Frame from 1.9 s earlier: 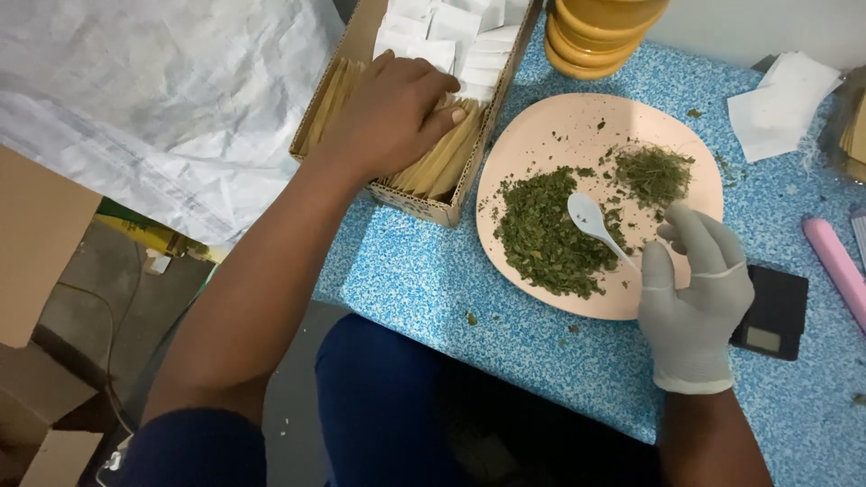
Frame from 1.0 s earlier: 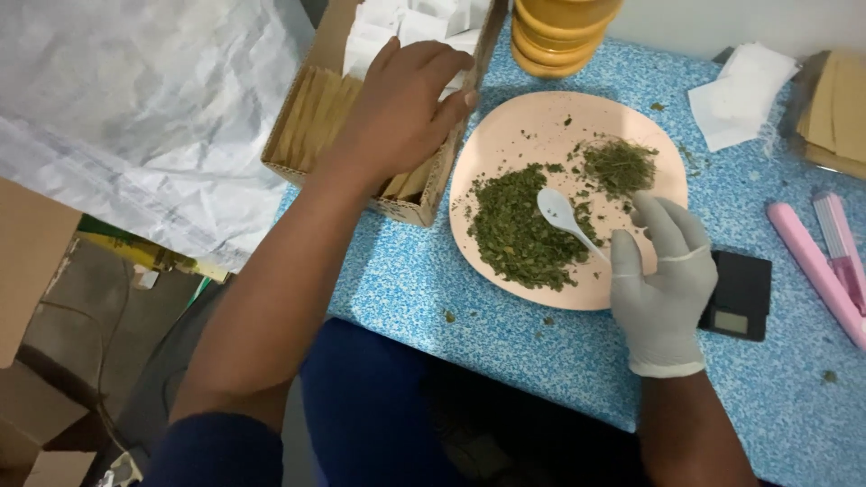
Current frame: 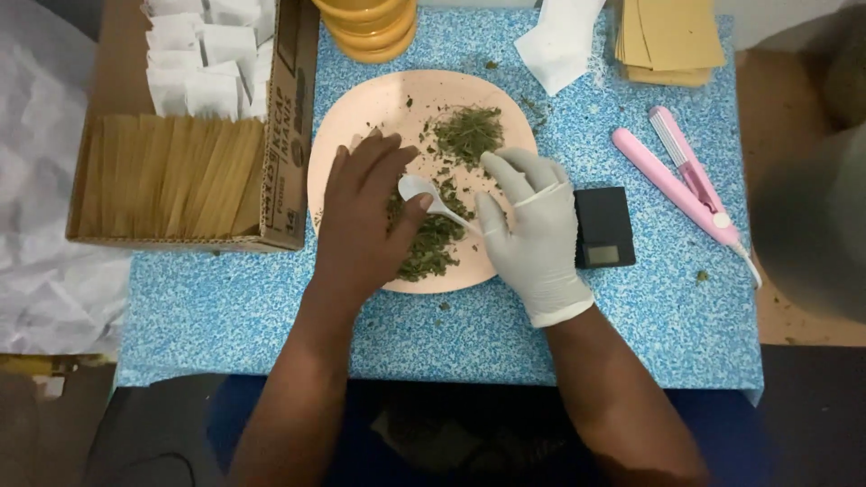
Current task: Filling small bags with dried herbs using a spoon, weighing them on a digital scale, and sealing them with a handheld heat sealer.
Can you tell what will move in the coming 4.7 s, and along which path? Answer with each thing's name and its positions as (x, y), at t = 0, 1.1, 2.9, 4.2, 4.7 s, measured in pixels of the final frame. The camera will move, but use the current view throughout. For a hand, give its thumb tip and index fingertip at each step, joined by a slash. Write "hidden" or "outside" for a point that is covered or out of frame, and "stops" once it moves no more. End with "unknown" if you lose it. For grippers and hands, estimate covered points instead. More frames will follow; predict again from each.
left hand: (430, 193)/(414, 149) (434, 188)/(415, 154) (263, 2)/outside outside (220, 43)/outside
right hand: (481, 186)/(482, 157) (478, 191)/(475, 161) (449, 164)/(442, 135) (463, 164)/(459, 133) (455, 164)/(454, 126)

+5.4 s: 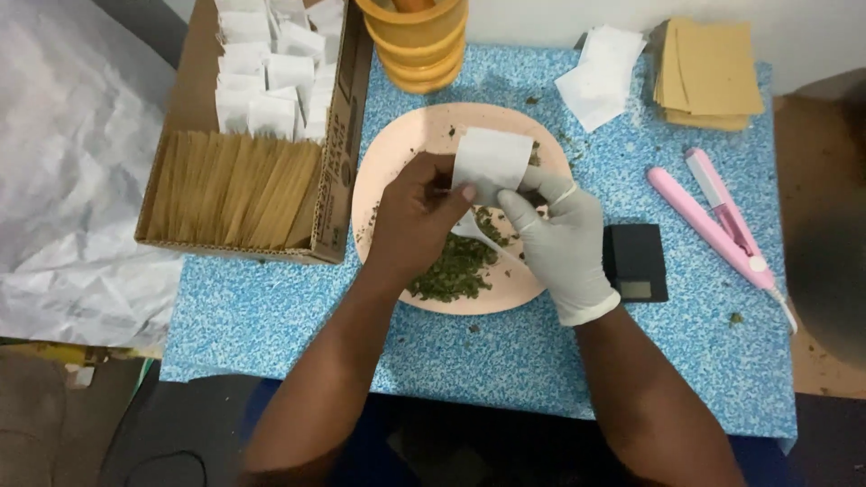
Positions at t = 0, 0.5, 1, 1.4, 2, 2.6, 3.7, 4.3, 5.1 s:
small white drawstring tea bag: (490, 165) (465, 191) (470, 200) (460, 199) (467, 197) (478, 200) (645, 234) (654, 245) (566, 282)
left hand: (467, 186)/(470, 168) (449, 178)/(449, 173) (462, 193)/(453, 172) (449, 198)/(445, 181) (455, 201)/(451, 185) (469, 204)/(466, 187) (526, 244)/(526, 224) (517, 242)/(518, 230) (545, 280)/(552, 263)
right hand: (497, 192)/(499, 174) (482, 207)/(479, 185) (476, 205)/(482, 182) (529, 192)/(525, 169) (688, 282)/(685, 254) (726, 271)/(723, 240) (656, 259)/(670, 193) (665, 273)/(656, 239) (587, 297)/(592, 258)

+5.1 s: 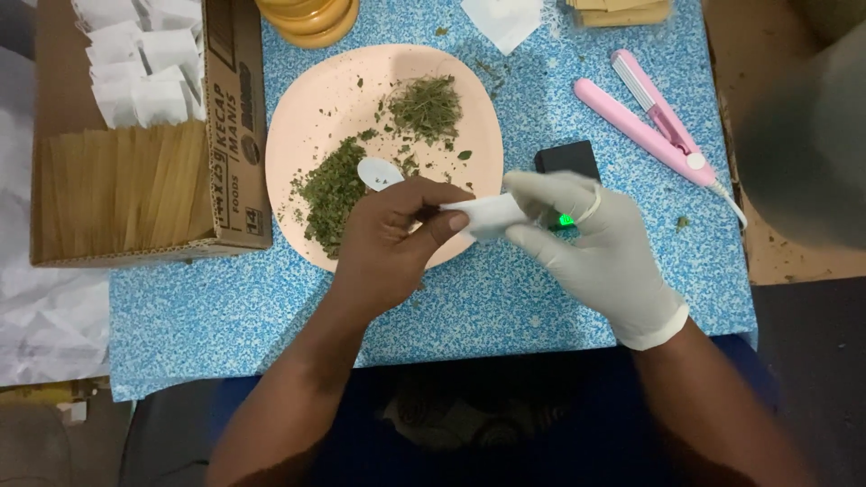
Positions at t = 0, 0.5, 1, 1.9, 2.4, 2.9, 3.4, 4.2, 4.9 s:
small white drawstring tea bag: (486, 215) (483, 299) (488, 329) (568, 177) (586, 157) (573, 157) stops
left hand: (462, 217)/(467, 198) (475, 285)/(483, 278) (473, 308)/(478, 318) (447, 255)/(460, 187) (443, 247)/(455, 179) (442, 250)/(451, 178) (435, 246)/(443, 172) (428, 231)/(432, 160) (427, 233)/(432, 164)
right hand: (508, 227)/(504, 184) (519, 243)/(475, 217) (516, 295)/(453, 285) (568, 174)/(566, 184) (589, 154)/(599, 160) (582, 145)/(572, 122) (626, 119)/(628, 89) (662, 110)/(664, 81) (662, 112)/(665, 81)

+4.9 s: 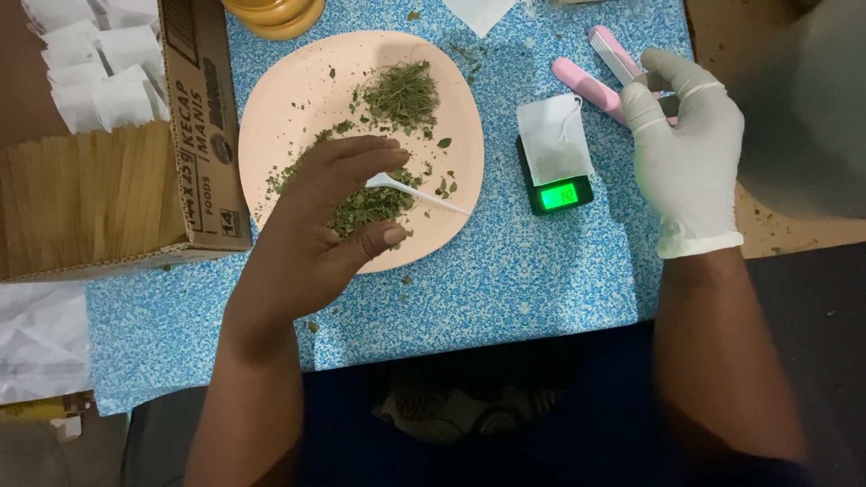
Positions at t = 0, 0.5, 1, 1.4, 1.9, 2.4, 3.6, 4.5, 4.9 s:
small white drawstring tea bag: (553, 139) (553, 139) (553, 139) (553, 139) (553, 139) (553, 139) (482, 143) (233, 138) (255, 151)
white plastic spoon: (403, 188) (403, 188) (403, 188) (403, 188) (403, 188) (403, 188) (403, 188) (403, 188) (387, 179)
left hand: (403, 226)/(403, 154) (402, 227)/(403, 156) (404, 229)/(406, 158) (404, 230)/(406, 160) (405, 231)/(407, 161) (405, 231)/(408, 162) (421, 201)/(407, 137) (212, 139)/(205, 140) (229, 152)/(229, 147)
right hand: (638, 89)/(640, 57) (639, 88)/(641, 56) (641, 87)/(643, 56) (644, 84)/(645, 53) (645, 84)/(647, 53) (642, 84)/(645, 52) (508, 128)/(504, 78) (463, 182)/(451, 158) (413, 192)/(424, 190)

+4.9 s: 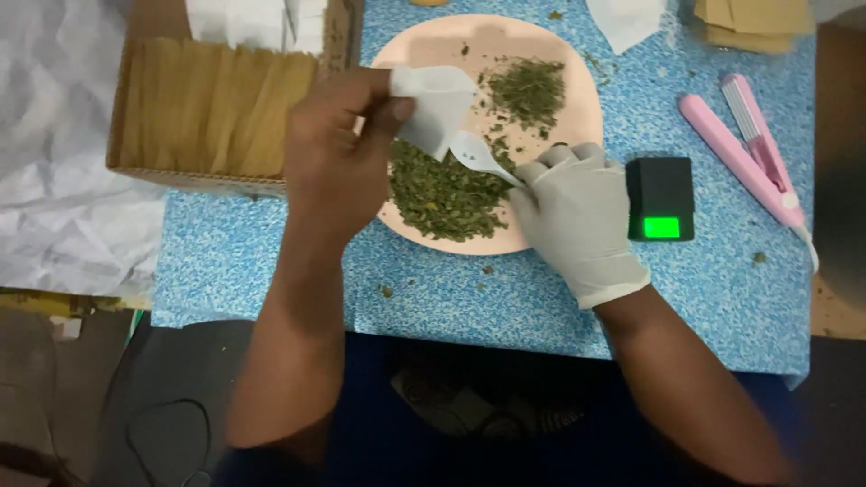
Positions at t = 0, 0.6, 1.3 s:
small white drawstring tea bag: (433, 107) (436, 116) (456, 138)
white plastic spoon: (494, 166) (543, 120) (545, 118)
left hand: (405, 101)/(409, 96) (402, 104)/(408, 109) (434, 125)/(445, 119)
right hand: (522, 186)/(532, 186) (593, 132)/(597, 157) (586, 112)/(599, 128)

